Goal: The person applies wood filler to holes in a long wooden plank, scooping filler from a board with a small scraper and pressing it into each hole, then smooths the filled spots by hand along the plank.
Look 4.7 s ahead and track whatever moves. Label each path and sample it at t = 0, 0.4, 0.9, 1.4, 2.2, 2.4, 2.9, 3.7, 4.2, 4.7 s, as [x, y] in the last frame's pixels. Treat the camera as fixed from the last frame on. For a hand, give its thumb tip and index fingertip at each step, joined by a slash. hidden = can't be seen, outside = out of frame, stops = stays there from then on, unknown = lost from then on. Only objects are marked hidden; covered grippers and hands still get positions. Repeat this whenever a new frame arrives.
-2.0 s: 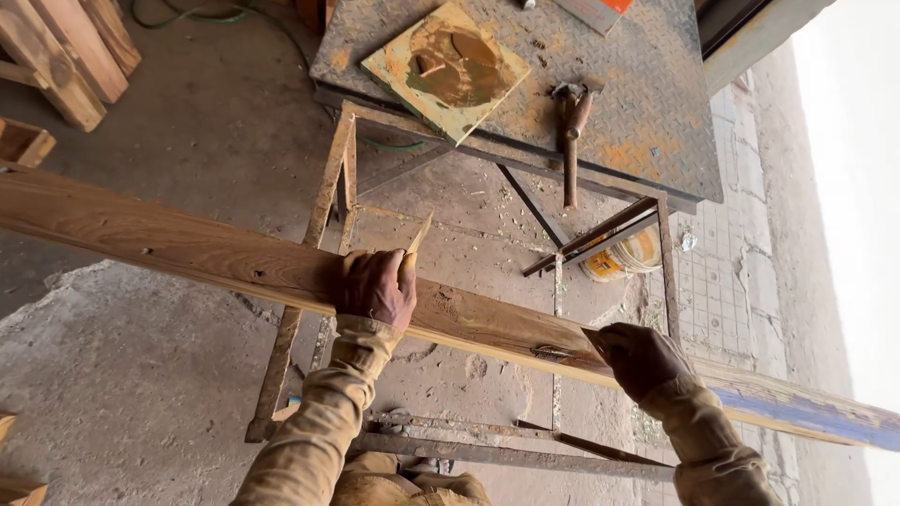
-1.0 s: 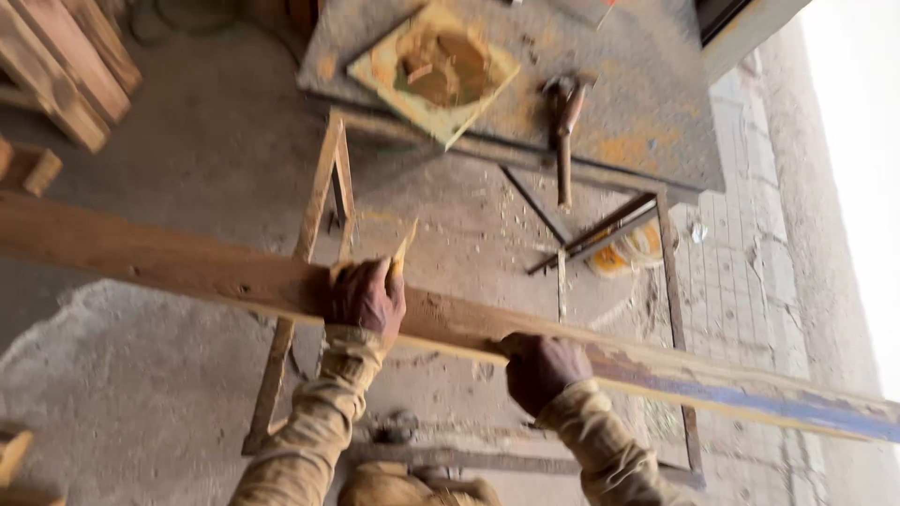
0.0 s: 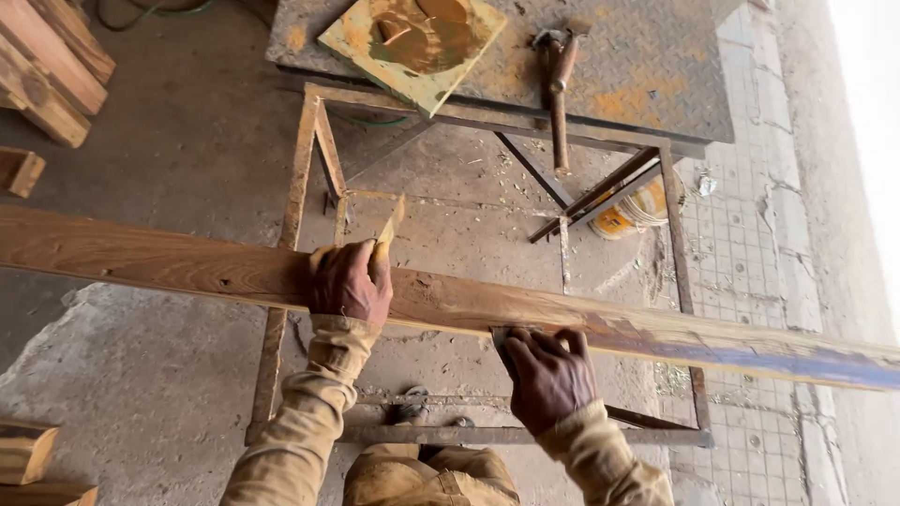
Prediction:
yellow-stained metal scraper: [392, 222] [389, 225] [388, 237] [390, 235] [403, 239] [403, 239] [408, 249] stops
dark metal scraper: [505, 347] [507, 338] [539, 316] [489, 329] [799, 380] [815, 388] [792, 378] [708, 370] [627, 355] [554, 343]
left hand: [386, 249]/[378, 251] [381, 246]/[376, 256] [385, 256]/[379, 260] [386, 257]/[380, 260] [397, 267]/[388, 268] [395, 269]/[386, 273] [403, 276]/[393, 277] [410, 282]/[401, 282] [409, 283]/[399, 281] [406, 279]/[396, 274]
right hand: [522, 357]/[503, 341] [533, 345]/[501, 332] [535, 319]/[535, 320] [502, 325]/[479, 326] [784, 372]/[776, 356] [811, 384]/[806, 372] [810, 381]/[797, 366] [724, 373]/[710, 361] [644, 360]/[626, 347] [552, 341]/[539, 340]

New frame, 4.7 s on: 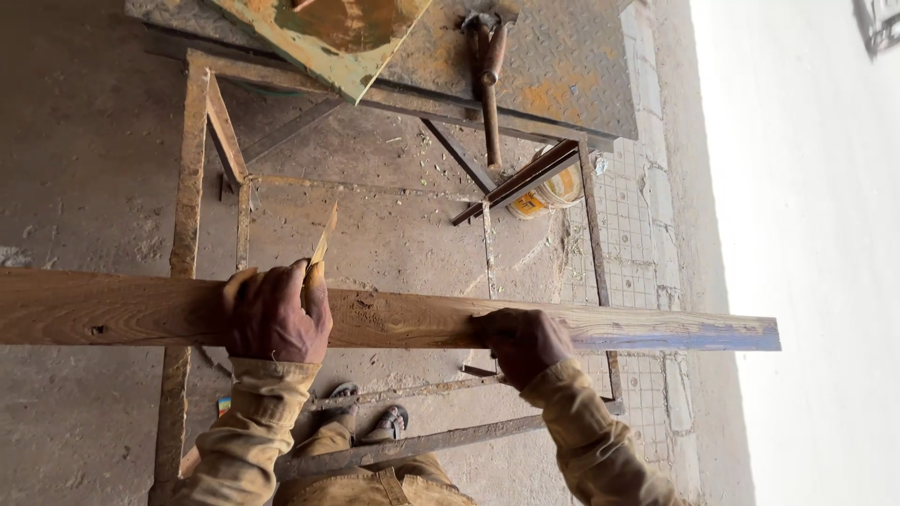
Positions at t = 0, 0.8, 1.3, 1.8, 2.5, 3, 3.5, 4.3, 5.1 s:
yellow-stained metal scraper: [325, 236] [294, 215] [131, 250] outside outside outside outside outside outside
dark metal scraper: [482, 330] [507, 493] outside outside [427, 450] [437, 355] [397, 356] [435, 350] [473, 365]
left hand: [320, 271]/[307, 265] [273, 241]/[261, 230] [68, 283]/[84, 272] outside outside outside outside outside outside
right hand: [480, 328]/[467, 327] [505, 485]/[500, 460] outside outside [422, 467]/[431, 445] [432, 381]/[444, 354] [401, 370]/[405, 340] [438, 347]/[428, 339] [460, 378]/[456, 350]

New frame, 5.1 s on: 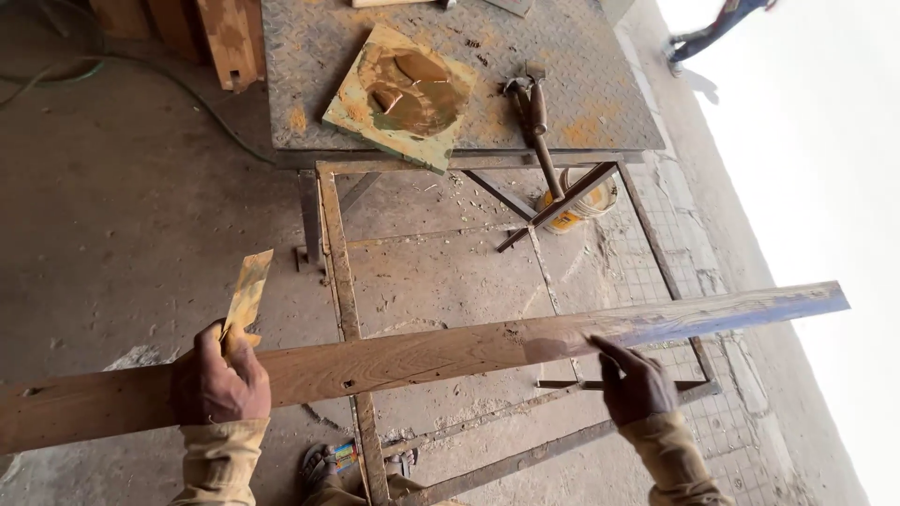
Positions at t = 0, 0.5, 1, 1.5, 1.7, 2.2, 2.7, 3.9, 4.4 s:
dark metal scraper: [602, 346] [570, 355] [565, 342] [523, 333] [505, 343] [535, 319] [480, 331] [506, 361] [528, 328]
left hand: [235, 335]/[229, 330] [233, 332]/[230, 330] [241, 333]/[230, 327] [250, 334]/[236, 329] [242, 326]/[229, 322] [248, 325]/[234, 321] [249, 329]/[237, 322] [257, 326]/[243, 321] [259, 327]/[247, 318]
right hand: [597, 357]/[583, 339] [586, 372]/[572, 354] [587, 344]/[565, 341] [532, 346]/[518, 328] [515, 359]/[505, 335] [534, 315]/[528, 310] [493, 329]/[478, 326] [519, 373]/[507, 359] [525, 324]/[521, 319]

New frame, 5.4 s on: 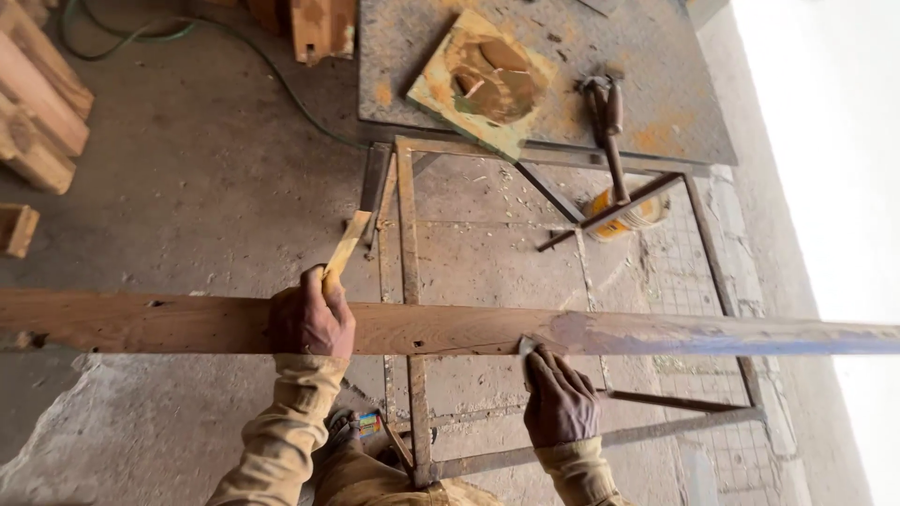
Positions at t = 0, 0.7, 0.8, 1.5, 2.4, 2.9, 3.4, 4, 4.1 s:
dark metal scraper: [529, 357] [538, 350] [526, 362] [553, 368] [599, 373] [579, 408] [574, 337] [538, 353] [538, 343]
left hand: [334, 282]/[325, 277] [339, 287]/[328, 280] [339, 289]/[329, 279] [347, 288]/[335, 280] [336, 285]/[326, 277] [344, 278]/[334, 273] [338, 271]/[337, 275] [347, 266]/[340, 266] [347, 270]/[341, 266]
right hand: [534, 373]/[532, 352] [551, 359]/[528, 345] [537, 372]/[517, 364] [547, 385]/[558, 355] [598, 381]/[594, 369] [575, 414]/[573, 398] [585, 339]/[574, 335] [547, 359]/[532, 347] [540, 355]/[528, 338]

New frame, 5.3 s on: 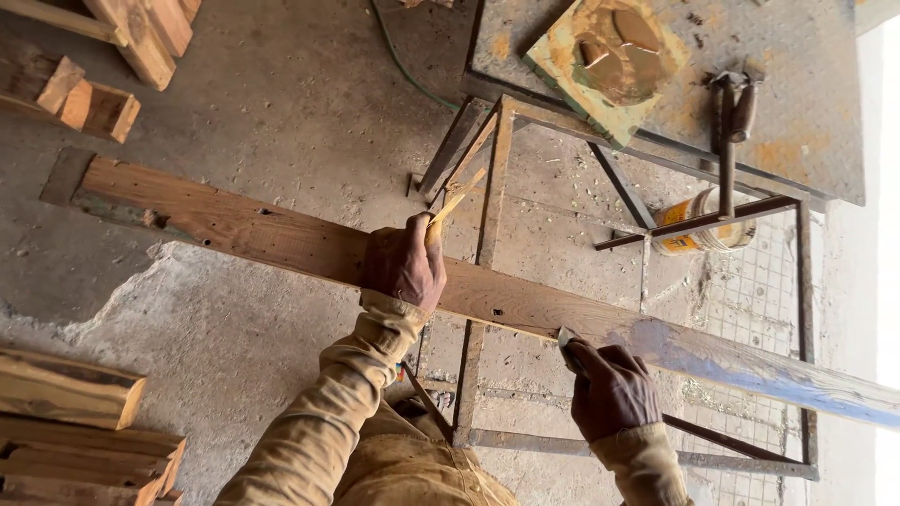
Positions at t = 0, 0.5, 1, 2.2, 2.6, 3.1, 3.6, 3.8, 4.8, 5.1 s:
yellow-stained metal scraper: [453, 201] [459, 198] [467, 192] [414, 276] [483, 303] [407, 270] [450, 244] [496, 206] [560, 131] [562, 135]
dark metal scraper: [570, 347] [586, 335] [567, 345] [614, 396] [620, 388] [538, 336] [526, 270] [546, 233] [579, 201] [602, 160]
left hand: [438, 226]/[432, 220] [435, 229]/[432, 221] [446, 225]/[436, 214] [393, 312]/[398, 307] [465, 317]/[455, 301] [395, 281]/[381, 270] [416, 276]/[449, 261] [461, 237]/[497, 222] [533, 147]/[564, 135] [529, 148]/[573, 148]
right hand: [583, 366]/[568, 343] [597, 343]/[588, 329] [576, 357]/[568, 340] [626, 410]/[621, 395] [625, 400]/[629, 382] [553, 356]/[552, 335] [541, 276]/[534, 261] [562, 240]/[556, 229] [582, 212]/[581, 194] [610, 182]/[613, 148]

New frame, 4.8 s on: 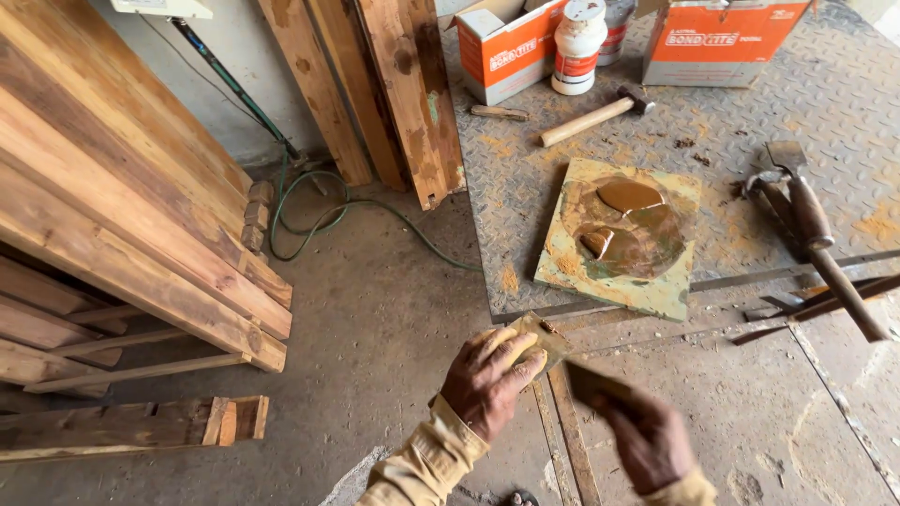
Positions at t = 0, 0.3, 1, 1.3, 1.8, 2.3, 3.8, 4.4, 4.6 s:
yellow-stained metal scraper: [536, 343] [542, 339] [527, 387] [479, 412] [445, 441] [419, 475] [429, 459] outside [410, 505]
dark metal scraper: [599, 387] [592, 358] [638, 285] [647, 283] [657, 250] [682, 198] [892, 339] outside outside
left hand: [519, 367]/[540, 350] [517, 365]/[558, 353] [513, 417]/[531, 400] [470, 438]/[473, 424] [437, 473]/[439, 445] [410, 496]/[413, 480] [404, 488]/[408, 467] outside/[401, 503] outside/[402, 503]
right hand: [608, 402]/[599, 374] [615, 375]/[595, 342] [640, 284]/[641, 275] [650, 272]/[661, 273] [664, 251]/[652, 251] [690, 204]/[681, 195] [886, 366]/[870, 327] outside outside

